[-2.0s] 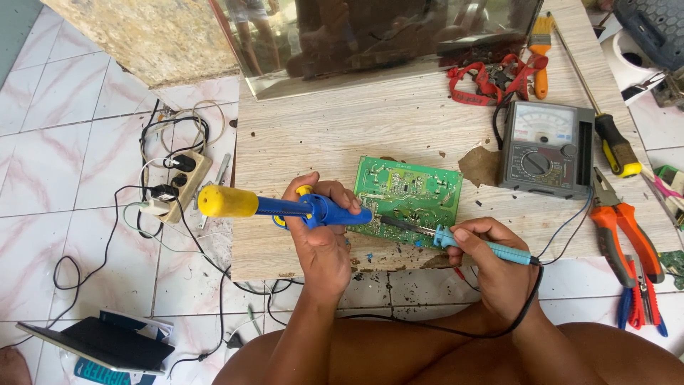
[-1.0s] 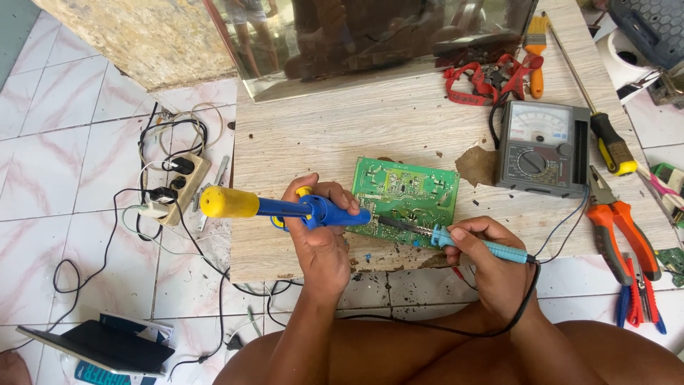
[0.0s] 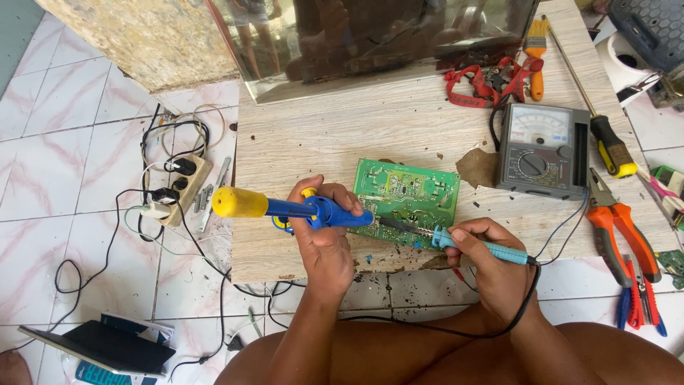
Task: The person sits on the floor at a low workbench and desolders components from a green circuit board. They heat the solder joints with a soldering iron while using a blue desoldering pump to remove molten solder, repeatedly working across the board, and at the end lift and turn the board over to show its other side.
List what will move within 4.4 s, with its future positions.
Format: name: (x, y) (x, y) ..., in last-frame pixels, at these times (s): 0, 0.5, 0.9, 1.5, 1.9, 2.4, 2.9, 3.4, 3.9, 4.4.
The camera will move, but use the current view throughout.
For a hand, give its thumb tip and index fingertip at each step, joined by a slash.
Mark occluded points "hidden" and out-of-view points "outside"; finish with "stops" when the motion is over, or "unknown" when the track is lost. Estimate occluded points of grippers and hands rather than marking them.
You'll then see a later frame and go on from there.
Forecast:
light blue soldering iron: (452, 238) (458, 237) (479, 228) (447, 256) (510, 212) (449, 234) (445, 233) stops
blue and yellow desoldering pump: (313, 212) (334, 219) (325, 225) (444, 308) (353, 248) (241, 212) (235, 215) (262, 215) (276, 208) (315, 212)
blue and yellow solder wire spool: (281, 222) (281, 222) (281, 222) (281, 222) (281, 222) (281, 220) (281, 218) (281, 216) (294, 212) (339, 224)
left hand: (318, 236)/(318, 177) (348, 242)/(346, 192) (352, 255)/(327, 202) (439, 322)/(432, 303) (379, 276)/(356, 247) (226, 227)/(249, 185) (220, 233)/(240, 186) (284, 233)/(260, 204) (299, 219)/(284, 207) (340, 236)/(328, 206)
right hand: (459, 236)/(452, 233) (468, 231)/(464, 230) (503, 224)/(492, 220) (473, 256)/(457, 251) (526, 215)/(527, 213) (460, 232)/(461, 227) (454, 231)/(453, 227) stops

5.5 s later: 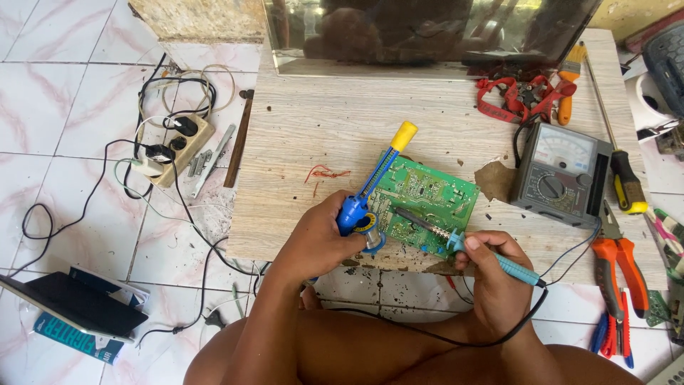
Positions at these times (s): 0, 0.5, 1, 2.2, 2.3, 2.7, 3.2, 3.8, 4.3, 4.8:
light blue soldering iron: (462, 244) (462, 243) (460, 245) (462, 246) (463, 247) (463, 247) (463, 248) (463, 248) (473, 245) (506, 242)
blue and yellow desoldering pump: (352, 211) (332, 197) (308, 188) (340, 187) (350, 190) (357, 189) (356, 189) (358, 190) (372, 197) (346, 190)
blue and yellow solder wire spool: (370, 231) (356, 214) hidden hidden (315, 193) stops
left hand: (363, 243)/(362, 210) (354, 219)/(344, 191) (318, 206)/(300, 180) (349, 219)/(345, 151) (360, 220)/(354, 152) (368, 219)/(360, 152) (366, 217)/(359, 156) (367, 218)/(360, 156) (391, 228)/(384, 166) (386, 235)/(365, 167)
right hand: (473, 244)/(473, 240) (473, 245)/(473, 241) (472, 246)/(471, 240) (471, 246)/(471, 243) (471, 247)/(470, 243) (472, 245)/(471, 242) (471, 241)/(471, 241) (470, 242)/(470, 240) (481, 239)/(480, 239) (533, 243)/(527, 239)

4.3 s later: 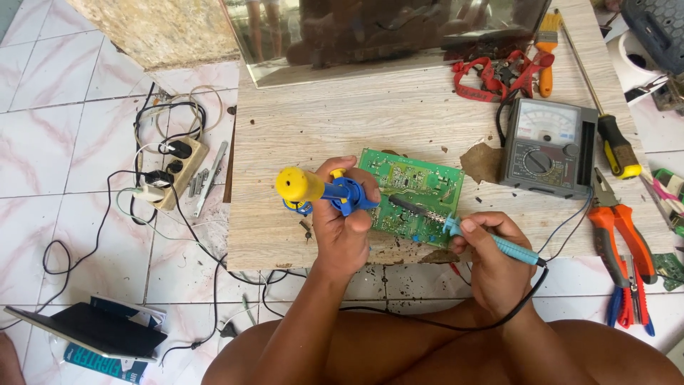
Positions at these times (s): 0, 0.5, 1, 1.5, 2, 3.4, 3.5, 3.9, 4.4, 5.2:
light blue soldering iron: (458, 228) (490, 221) (457, 246) (503, 215) (458, 227) (447, 227) stops
blue and yellow desoldering pump: (340, 194) (311, 191) (356, 288) (301, 201) (296, 186) (330, 201) (330, 202) (332, 202) (301, 194) (284, 185)
blue and yellow solder wire spool: (296, 206) (296, 206) (296, 206) (296, 206) (306, 177) (350, 212) (350, 213) (353, 214) (327, 197) (308, 195)
left hand: (359, 221)/(350, 162) (354, 228)/(328, 165) (443, 311)/(431, 287) (322, 218)/(304, 193) (314, 195)/(300, 178) (354, 224)/(345, 196) (355, 223)/(346, 196) (357, 223)/(347, 197) (330, 206)/(317, 183) (313, 188)/(290, 176)
right hand: (465, 221)/(465, 221) (516, 219)/(510, 215) (489, 246)/(472, 240) (522, 216)/(518, 213) (472, 225)/(468, 222) (458, 225)/(457, 223) (458, 225)/(457, 224) (457, 226)/(457, 223) (454, 230)/(456, 221) (452, 230)/(453, 219)

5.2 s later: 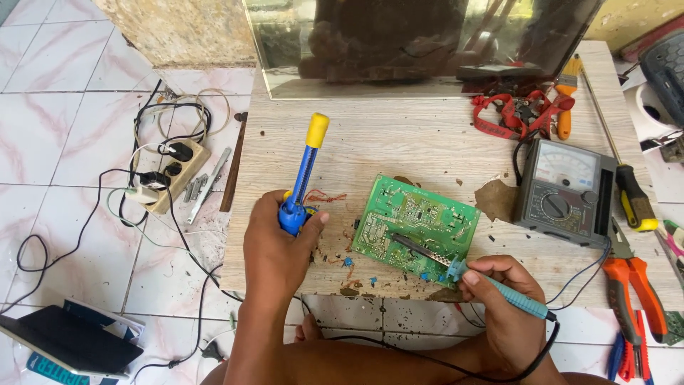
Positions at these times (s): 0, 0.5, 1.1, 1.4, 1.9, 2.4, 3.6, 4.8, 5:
light blue soldering iron: (463, 273) (463, 274) (462, 275) (461, 279) (462, 280) (462, 281) (532, 272) (516, 268) (517, 265)
blue and yellow desoldering pump: (293, 215) (344, 230) (309, 215) (312, 236) (351, 240) (356, 239) (379, 298) (275, 219) (265, 214)
left hand: (325, 221)/(300, 205) (350, 251)/(342, 218) (285, 219)/(323, 190) (305, 277)/(318, 191) (361, 274)/(351, 198) (362, 280)/(355, 197) (411, 341)/(394, 298) (297, 217)/(274, 204) (276, 237)/(246, 204)
right hand: (470, 280)/(472, 268) (469, 281)/(472, 269) (467, 283)/(470, 273) (467, 285)/(469, 276) (467, 285)/(469, 276) (467, 286)/(470, 276) (563, 278)/(546, 270) (554, 272)/(531, 267) (555, 269)/(531, 263)

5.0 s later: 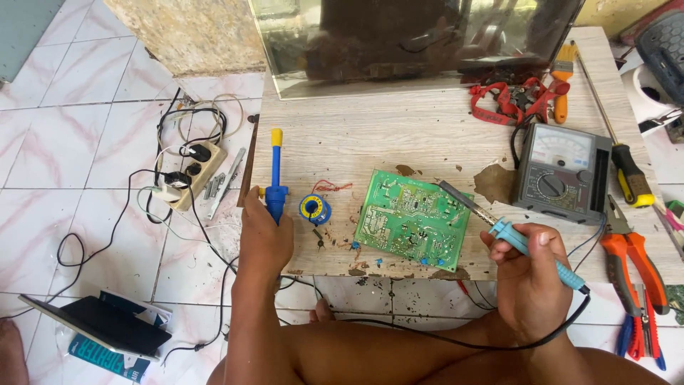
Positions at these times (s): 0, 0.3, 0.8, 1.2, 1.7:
light blue soldering iron: (508, 233) (506, 231) (509, 229) (578, 225) (605, 226)
blue and yellow desoldering pump: (276, 198) (304, 202) stops
green circuit board: (415, 219) (415, 219) (418, 221) (443, 218) (479, 264)
left hand: (285, 219)/(258, 190) (299, 225)/(283, 190) (369, 245)/(368, 207) (379, 244)/(383, 219) (414, 266)/(422, 261)
right hand: (542, 234)/(521, 231) (538, 233)/(519, 228) (546, 230)/(524, 223) (633, 241)/(598, 229) (670, 249)/(622, 229)

